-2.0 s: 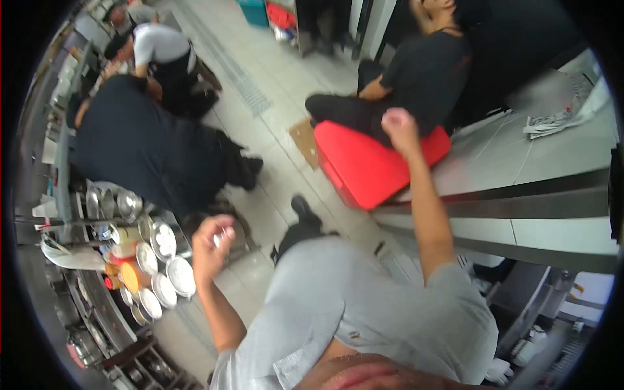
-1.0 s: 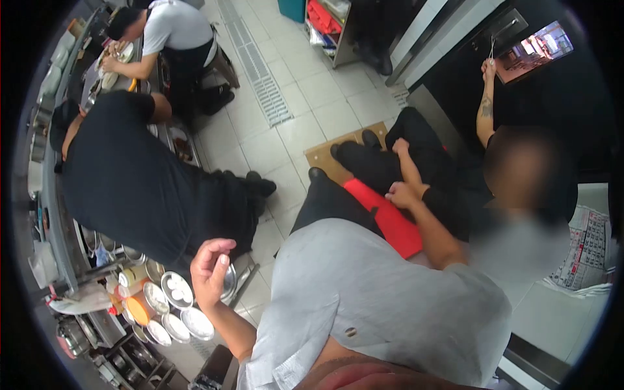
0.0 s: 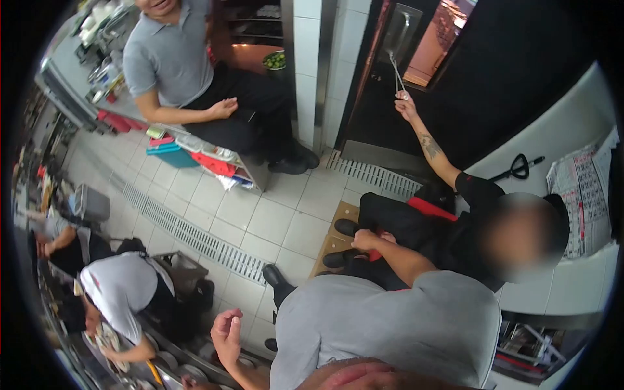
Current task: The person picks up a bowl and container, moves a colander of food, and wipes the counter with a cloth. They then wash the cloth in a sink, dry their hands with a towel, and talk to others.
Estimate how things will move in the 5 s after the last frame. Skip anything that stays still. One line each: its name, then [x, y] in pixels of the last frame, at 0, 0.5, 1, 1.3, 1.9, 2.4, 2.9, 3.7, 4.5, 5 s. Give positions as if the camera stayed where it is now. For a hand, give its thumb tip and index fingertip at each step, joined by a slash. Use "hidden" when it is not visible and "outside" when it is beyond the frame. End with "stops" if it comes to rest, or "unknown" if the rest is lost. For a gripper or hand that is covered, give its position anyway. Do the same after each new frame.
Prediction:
left hand: [236, 318]/[238, 313] [207, 260]/[204, 265] [214, 261]/[207, 267] [215, 247]/[211, 253] [242, 224]/[238, 233] [233, 224]/[228, 226] [188, 265]/[188, 269] [68, 153]/[70, 156] [234, 190]/[236, 182] [227, 184]/[229, 169]
right hand: [352, 244]/[359, 242] [345, 265]/[347, 270] [348, 285]/[354, 287] [367, 248]/[365, 250] [329, 252]/[335, 250] [364, 263]/[365, 258] [248, 196]/[254, 186] [150, 371]/[137, 341] [290, 312]/[323, 316] [293, 307]/[327, 307]

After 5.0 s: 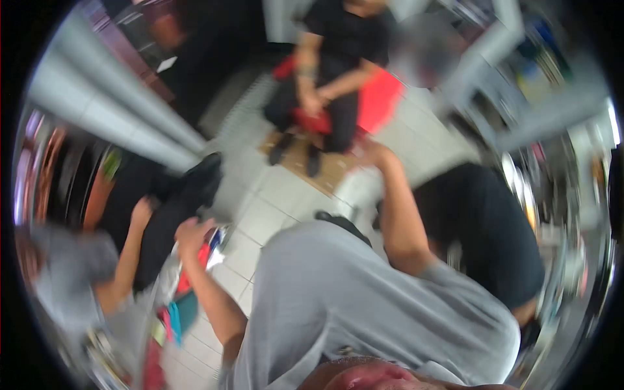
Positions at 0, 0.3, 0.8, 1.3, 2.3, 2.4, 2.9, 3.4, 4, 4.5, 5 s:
left hand: [211, 223]/[197, 222] [217, 214]/[200, 206] [220, 205]/[201, 194] [192, 232]/[168, 223] [188, 309]/[163, 304] [190, 297]/[157, 292] [221, 229]/[188, 192] [290, 165]/[285, 131] [202, 144]/[172, 112] [408, 196]/[406, 152] [339, 134]/[322, 122]
right hand: [349, 175]/[355, 149] [362, 181]/[372, 158] [373, 180]/[385, 146] [348, 163]/[354, 134] [388, 214]/[370, 152] [384, 208]/[365, 143] [366, 159]/[356, 96] [418, 172]/[423, 149] [334, 193]/[346, 159] [495, 135]/[476, 124] [380, 139]/[382, 113]

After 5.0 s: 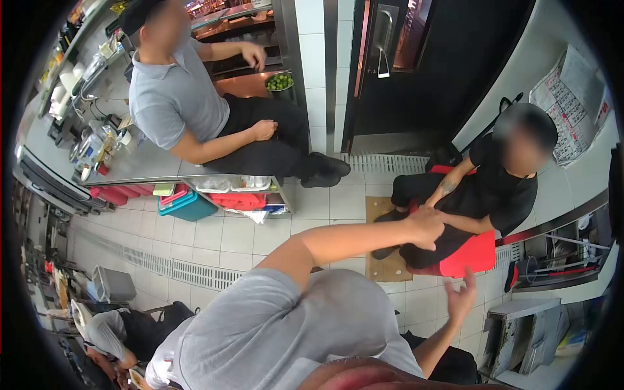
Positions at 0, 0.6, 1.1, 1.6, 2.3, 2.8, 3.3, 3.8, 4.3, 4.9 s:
left hand: [431, 252]/[431, 234] [401, 263]/[410, 242] [385, 235]/[378, 223] [282, 234]/[268, 235] [393, 248]/[387, 261] [421, 244]/[419, 264] [420, 299]/[402, 300] [429, 281]/[421, 274] [423, 345]/[425, 348] [421, 264]/[414, 282]
right hand: [447, 282]/[466, 268] [442, 261]/[459, 233] [392, 263]/[399, 259] [359, 338]/[361, 339] [407, 268]/[404, 257] [428, 260]/[432, 250] [439, 228]/[441, 230] [397, 291]/[397, 292] [394, 292]/[396, 290] [407, 279]/[419, 273]

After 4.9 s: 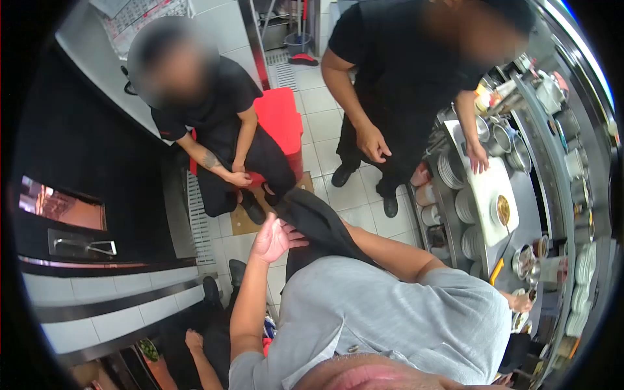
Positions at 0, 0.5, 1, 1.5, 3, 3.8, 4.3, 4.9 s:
left hand: [283, 217]/[304, 216] [278, 249]/[309, 238] [291, 256]/[299, 249] [262, 289]/[256, 271] [278, 359]/[266, 325] [335, 306]/[340, 283] [297, 322]/[305, 304] [348, 344]/[357, 329]
right hand: [301, 230]/[294, 213] [309, 260]/[305, 252] [314, 266]/[306, 258] [322, 200]/[327, 159] [316, 235]/[315, 226] [387, 239]/[391, 232] [379, 295]/[386, 289] [396, 300]/[402, 293]

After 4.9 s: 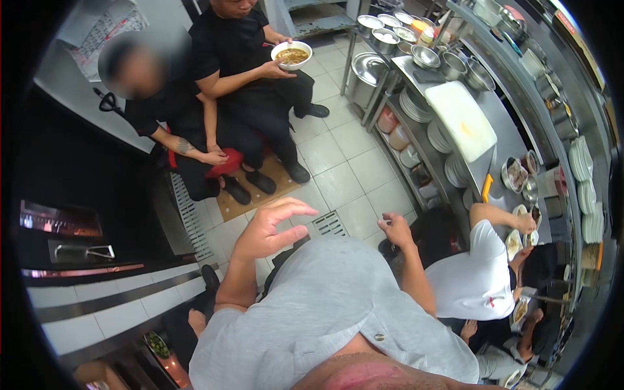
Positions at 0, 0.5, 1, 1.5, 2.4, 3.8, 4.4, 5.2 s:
left hand: [306, 232]/[313, 214] [207, 172]/[165, 147] [174, 170]/[120, 148] [193, 139]/[175, 118] [354, 172]/[341, 166] [139, 97]/[124, 79] [312, 147]/[311, 121] [312, 145]/[288, 123]
right hand: [380, 222]/[385, 216] [387, 227]/[391, 220] [386, 214]/[388, 207] [385, 210]/[389, 205] [341, 175]/[348, 161] [387, 190]/[394, 183] [390, 218]/[393, 225] [394, 153]/[390, 159]

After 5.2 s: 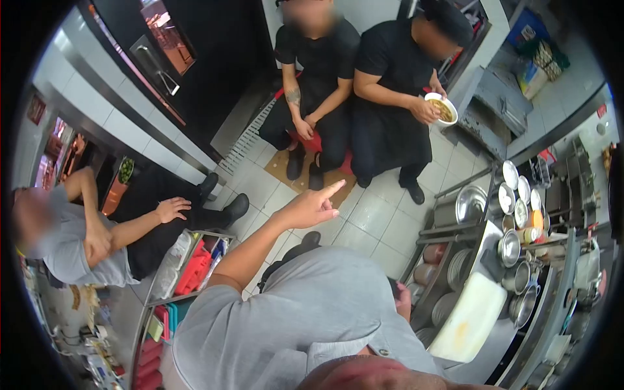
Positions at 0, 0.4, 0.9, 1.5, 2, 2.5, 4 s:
left hand: [336, 216]/[344, 181] [388, 210]/[391, 215] unknown
right hand: [397, 283]/[390, 282] [402, 229]/[382, 224] [566, 302]/[583, 259] [407, 235]/[411, 221] [449, 216]/[428, 182] [461, 206]/[438, 185] [420, 199]/[447, 169]

